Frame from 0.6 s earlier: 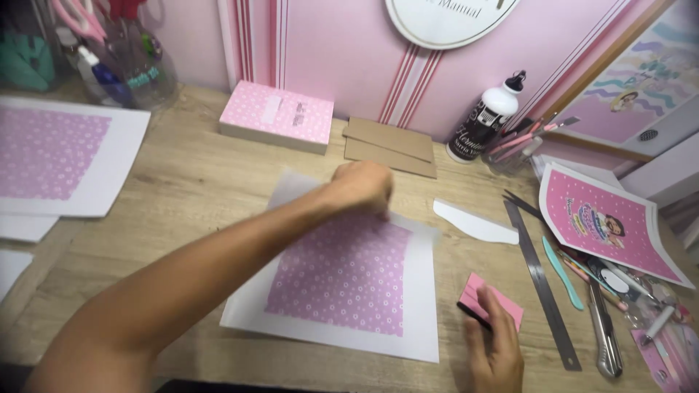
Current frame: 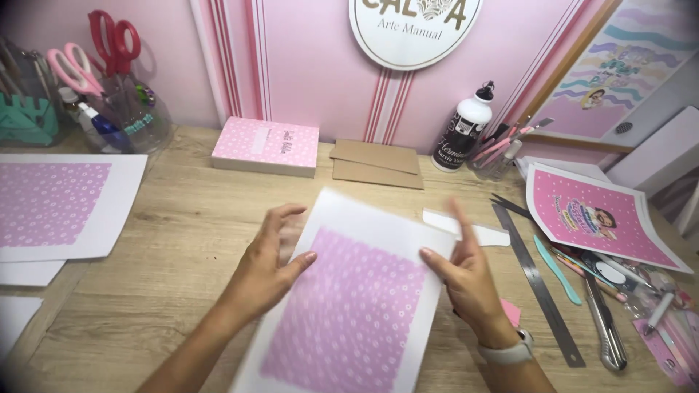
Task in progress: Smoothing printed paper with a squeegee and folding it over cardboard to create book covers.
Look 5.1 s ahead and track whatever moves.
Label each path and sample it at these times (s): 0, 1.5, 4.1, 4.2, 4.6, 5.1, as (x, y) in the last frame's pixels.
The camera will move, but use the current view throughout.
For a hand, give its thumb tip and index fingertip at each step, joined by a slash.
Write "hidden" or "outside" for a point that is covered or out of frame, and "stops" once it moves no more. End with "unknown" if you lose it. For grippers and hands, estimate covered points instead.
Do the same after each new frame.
lilac floral printed sheet: (344, 306) (363, 328) (581, 214) stops
left hand: (315, 254)/(305, 212) (320, 253)/(322, 254) (388, 360)/(388, 361) (206, 314)/(187, 326) (31, 320)/(42, 286) (32, 321)/(28, 295)
right hand: (422, 253)/(452, 199) (407, 251)/(401, 252) (386, 336)/(380, 300) (406, 335)/(400, 300) (415, 330)/(404, 303) (418, 328)/(405, 303)

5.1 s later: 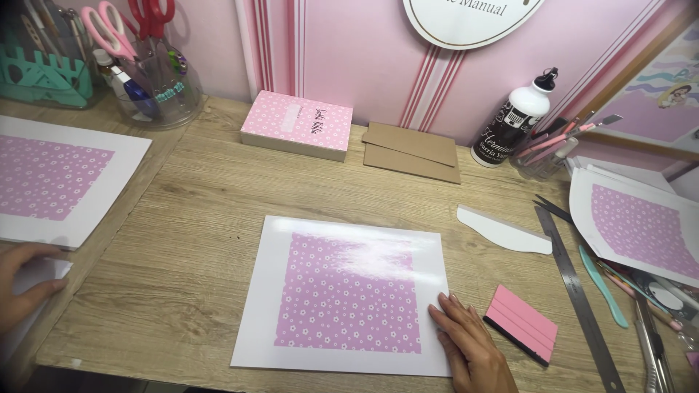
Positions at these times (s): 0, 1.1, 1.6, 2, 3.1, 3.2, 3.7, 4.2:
white laminating film sheet: (27, 295) hidden (351, 380) (370, 377) (371, 373) (374, 374) (417, 391) (363, 351)
left hand: (63, 280)/(60, 256) (81, 211)/(63, 190) (388, 283)/(399, 266) (380, 296)/(394, 272) (377, 306)/(388, 291) (372, 306)/(380, 306) (395, 367)/(385, 380) (346, 264)/(344, 262)
right hand: (443, 337)/(431, 309) (452, 339)/(438, 305) (379, 359)/(372, 319) (389, 338)/(374, 305) (393, 340)/(380, 307) (397, 337)/(377, 310) (399, 329)/(391, 337) (439, 294)/(421, 281)

